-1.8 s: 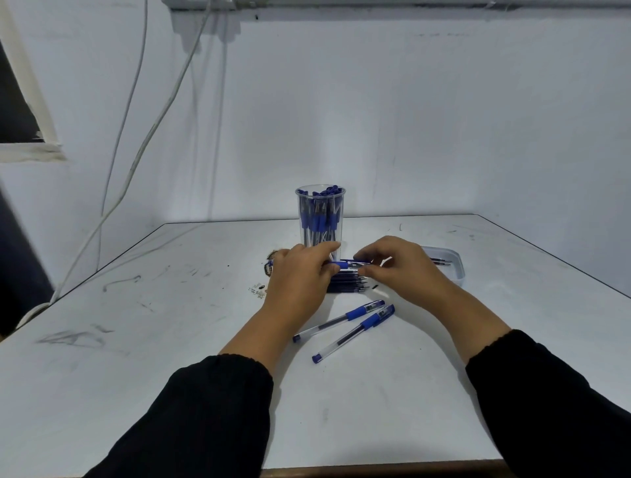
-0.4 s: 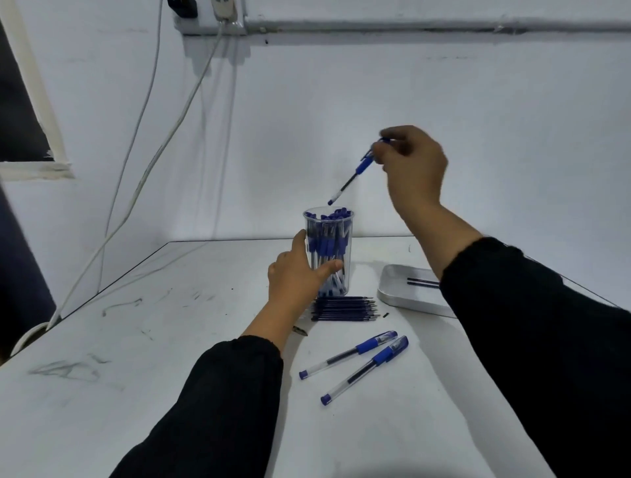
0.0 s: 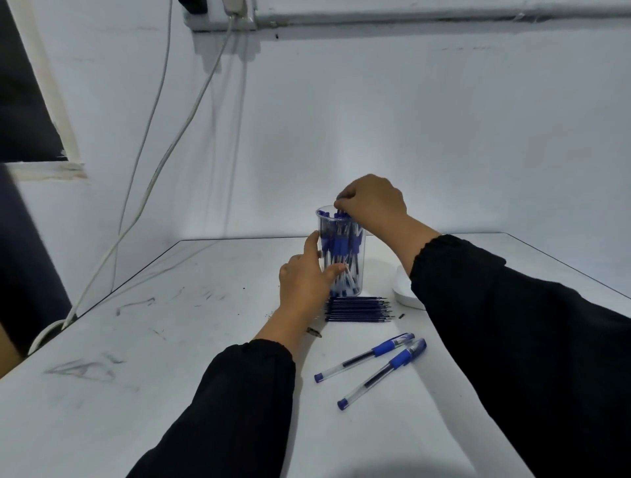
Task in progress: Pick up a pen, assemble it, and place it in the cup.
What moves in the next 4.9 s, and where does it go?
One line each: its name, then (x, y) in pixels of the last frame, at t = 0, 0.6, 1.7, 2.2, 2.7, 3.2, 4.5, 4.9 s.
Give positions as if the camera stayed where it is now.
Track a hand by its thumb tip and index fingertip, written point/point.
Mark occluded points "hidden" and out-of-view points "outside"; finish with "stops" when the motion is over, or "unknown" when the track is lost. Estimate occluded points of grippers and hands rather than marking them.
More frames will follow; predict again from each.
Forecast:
blue gel pen: (364, 357) (364, 357) (357, 319) (352, 322) (348, 322) (333, 317) (339, 316) (345, 317)
clear pen cap with blue clip: (402, 339) (402, 339) (401, 315) (400, 315) (405, 316) (419, 307) (418, 321) (418, 321)
left hand: (342, 258)/(318, 231) (334, 273)/(334, 258) (373, 318)/(378, 311) (389, 312)/(388, 312) (396, 312)/(396, 301) (368, 305)/(367, 298) (360, 309)/(370, 304) (374, 312)/(383, 302)
right hand: (339, 200)/(336, 202) (383, 241)/(376, 241) (406, 307)/(401, 310) (400, 319)/(395, 308) (401, 320)/(398, 308) (427, 306)/(427, 308) (437, 300)/(426, 299) (388, 300)/(392, 321)

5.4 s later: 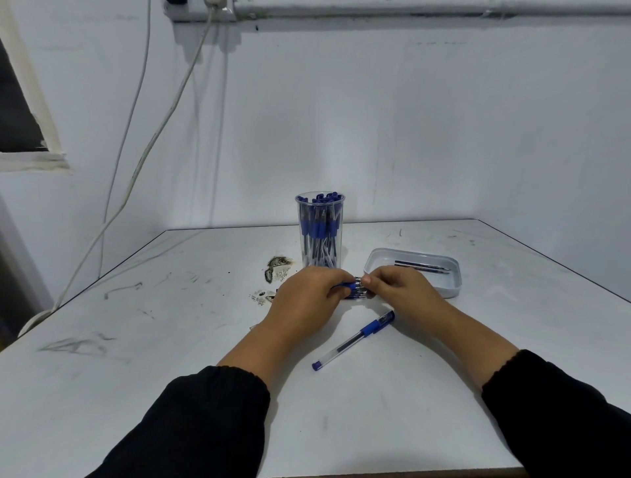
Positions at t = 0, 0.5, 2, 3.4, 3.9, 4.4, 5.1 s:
blue gel pen: (320, 291) (320, 291) (309, 285) (304, 285) (284, 271) (262, 266) (264, 266)
thin blue ink refill: hidden hidden (360, 277) (357, 279) (370, 269) (333, 281) (328, 286)
small silver pen tip cone: (364, 286) (362, 286) (380, 273) hidden (388, 300) stops
left hand: (347, 283)/(355, 276) (348, 283)/(356, 277) (334, 276)/(356, 267) (334, 278)/(345, 269) (305, 263)/(320, 258) (283, 255)/(296, 250) (285, 255)/(299, 249)
right hand: (361, 277)/(360, 290) (362, 284)/(360, 283) (385, 274)/(379, 269) (380, 283)/(376, 280) (406, 264)/(402, 265) (367, 268)/(362, 267) (354, 274)/(352, 269)

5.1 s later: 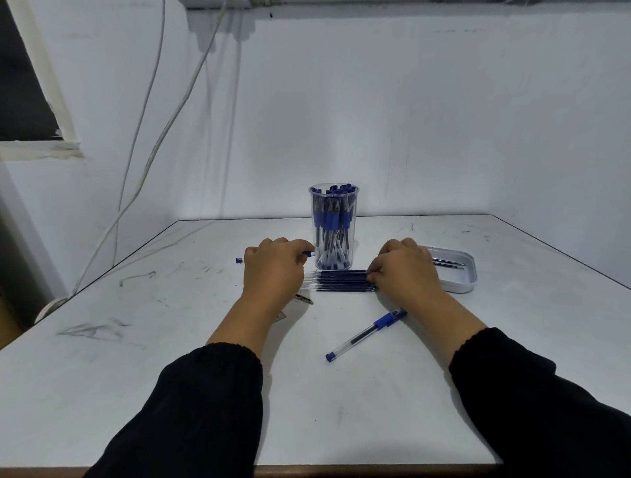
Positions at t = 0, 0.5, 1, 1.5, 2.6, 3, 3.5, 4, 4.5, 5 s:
blue gel pen: (277, 257) (294, 260) (299, 262) (304, 264) (313, 291) (311, 286) (318, 282) (313, 278) (305, 270) (306, 265)
thin blue ink refill: hidden hidden (430, 266) (400, 244) (389, 260) (389, 261) (389, 261) (389, 262) (388, 262) (382, 263)
thin blue ink refill: hidden hidden hidden (346, 297) (347, 314) (343, 306) (345, 296) hidden hidden hidden
left hand: (299, 246)/(312, 241) (304, 257)/(325, 245) (313, 256)/(331, 246) (321, 255)/(331, 250) (348, 319)/(342, 309) (340, 299)/(338, 296) (344, 281)/(343, 281) (339, 279)/(337, 280) (342, 269)/(335, 270) (335, 258)/(333, 249)
right hand: (367, 267)/(364, 262) (408, 247)/(400, 246) (434, 266)/(426, 266) (417, 253)/(384, 224) (406, 271)/(373, 248) (406, 272)/(372, 248) (405, 271)/(372, 250) (405, 273)/(372, 249) (406, 273)/(373, 250) (395, 269)/(366, 253)

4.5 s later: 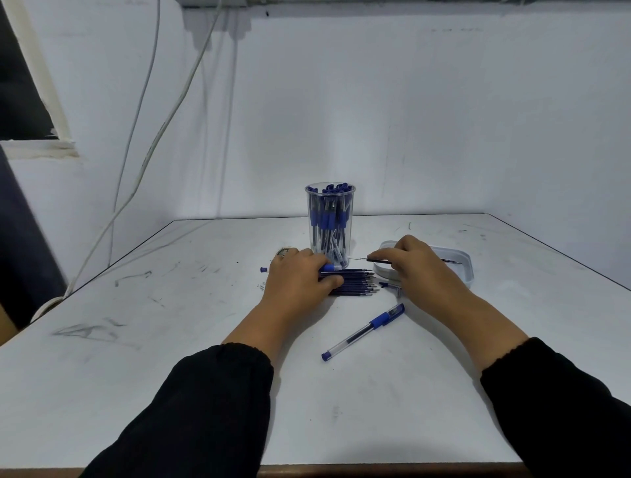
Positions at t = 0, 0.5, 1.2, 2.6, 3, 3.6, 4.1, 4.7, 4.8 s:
blue gel pen: (302, 269) (302, 264) (302, 265) (304, 261) (320, 263) (318, 263) (319, 263) (329, 264) (330, 264)
thin blue ink refill: (385, 261) (378, 263) (376, 263) (356, 257) (345, 261) hidden hidden hidden hidden
small silver pen tip cone: (398, 293) (398, 293) (398, 293) (398, 293) (398, 293) (396, 291) (377, 261) stops
left hand: (338, 269)/(331, 269) (332, 257)/(330, 248) (332, 256)/(330, 248) (331, 254)/(335, 249) (342, 259)/(348, 250) (336, 257)/(344, 250) (338, 258)/(344, 252) (348, 262)/(355, 255) (349, 262)/(355, 255)
right hand: (402, 272)/(369, 249) (392, 268)/(362, 252) (387, 268)/(360, 253) (389, 253)/(381, 253) (381, 247)/(382, 270) (394, 293)/(389, 288) (374, 265)/(378, 257) (372, 251)/(369, 273) (375, 243)/(370, 274)

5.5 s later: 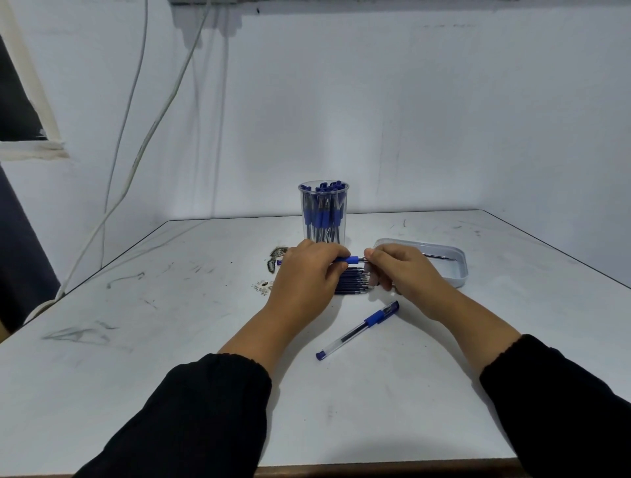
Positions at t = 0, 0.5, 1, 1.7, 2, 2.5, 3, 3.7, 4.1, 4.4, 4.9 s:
blue gel pen: (322, 261) (318, 257) (314, 258) (326, 263) (327, 262) (332, 254) (368, 145) (320, 217) hidden hidden hidden
blue gel pen: (358, 330) (358, 330) (358, 330) (358, 330) (358, 330) (358, 330) (358, 330) (358, 330) (358, 330) (358, 330) (340, 302)
clear pen cap with blue clip: (388, 285) (388, 285) (377, 257) (362, 260) (362, 258) (370, 246) (397, 125) hidden hidden hidden hidden
clear pen cap with blue clip: (390, 309) (390, 309) (390, 309) (390, 309) (390, 309) (390, 309) (390, 309) (390, 309) (390, 309) (390, 309) (379, 296)
left hand: (342, 260)/(349, 252) (333, 253)/(340, 245) (329, 254)/(337, 247) (340, 251)/(339, 242) (340, 248)/(338, 253) (344, 241)/(342, 245) (330, 226)/(289, 199) (332, 234)/(296, 201) (312, 220)/(289, 211) (363, 266)/(356, 272) (364, 301)/(353, 297)
right hand: (366, 248)/(364, 269) (378, 254)/(383, 271) (381, 256)/(376, 258) (366, 264)/(363, 255) (365, 266)/(363, 253) (366, 255)/(369, 237) (400, 127)/(406, 117) (308, 174)/(321, 198) (340, 186)/(336, 182) (381, 246)/(374, 251) (377, 294)/(375, 294)

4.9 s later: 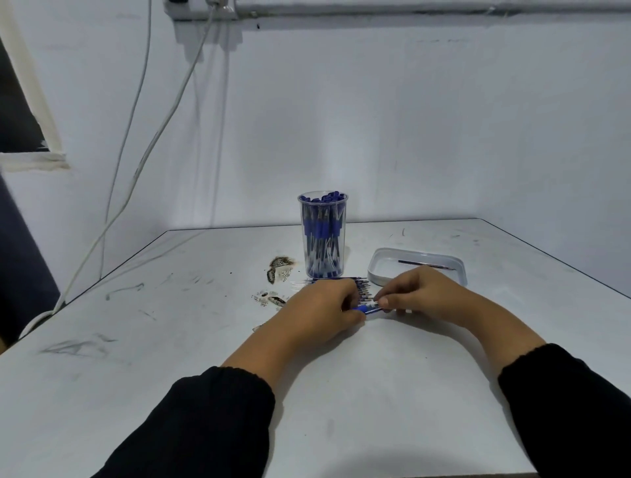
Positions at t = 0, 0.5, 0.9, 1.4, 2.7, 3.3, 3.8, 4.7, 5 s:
blue gel pen: (340, 313) (332, 313) (334, 310) (311, 298) (318, 291) (317, 290) (316, 290) (311, 289) (310, 287)
clear pen cap with blue clip: (379, 306) (378, 310) (379, 306) (387, 289) hidden hidden (386, 298) stops
left hand: (364, 312)/(353, 308) (371, 305)/(369, 307) (377, 303)/(375, 303) (352, 280)/(356, 278) (352, 285)/(353, 287) (350, 283)/(353, 284) (349, 280)/(350, 283) (338, 281)/(346, 280) (337, 280)/(345, 276)
right hand: (377, 305)/(375, 305) (376, 313)/(374, 306) (379, 312)/(376, 307) (394, 289)/(393, 282) (363, 272)/(362, 292) (362, 281)/(358, 277) (372, 292)/(370, 284) (373, 282)/(367, 279) (370, 281)/(366, 282)

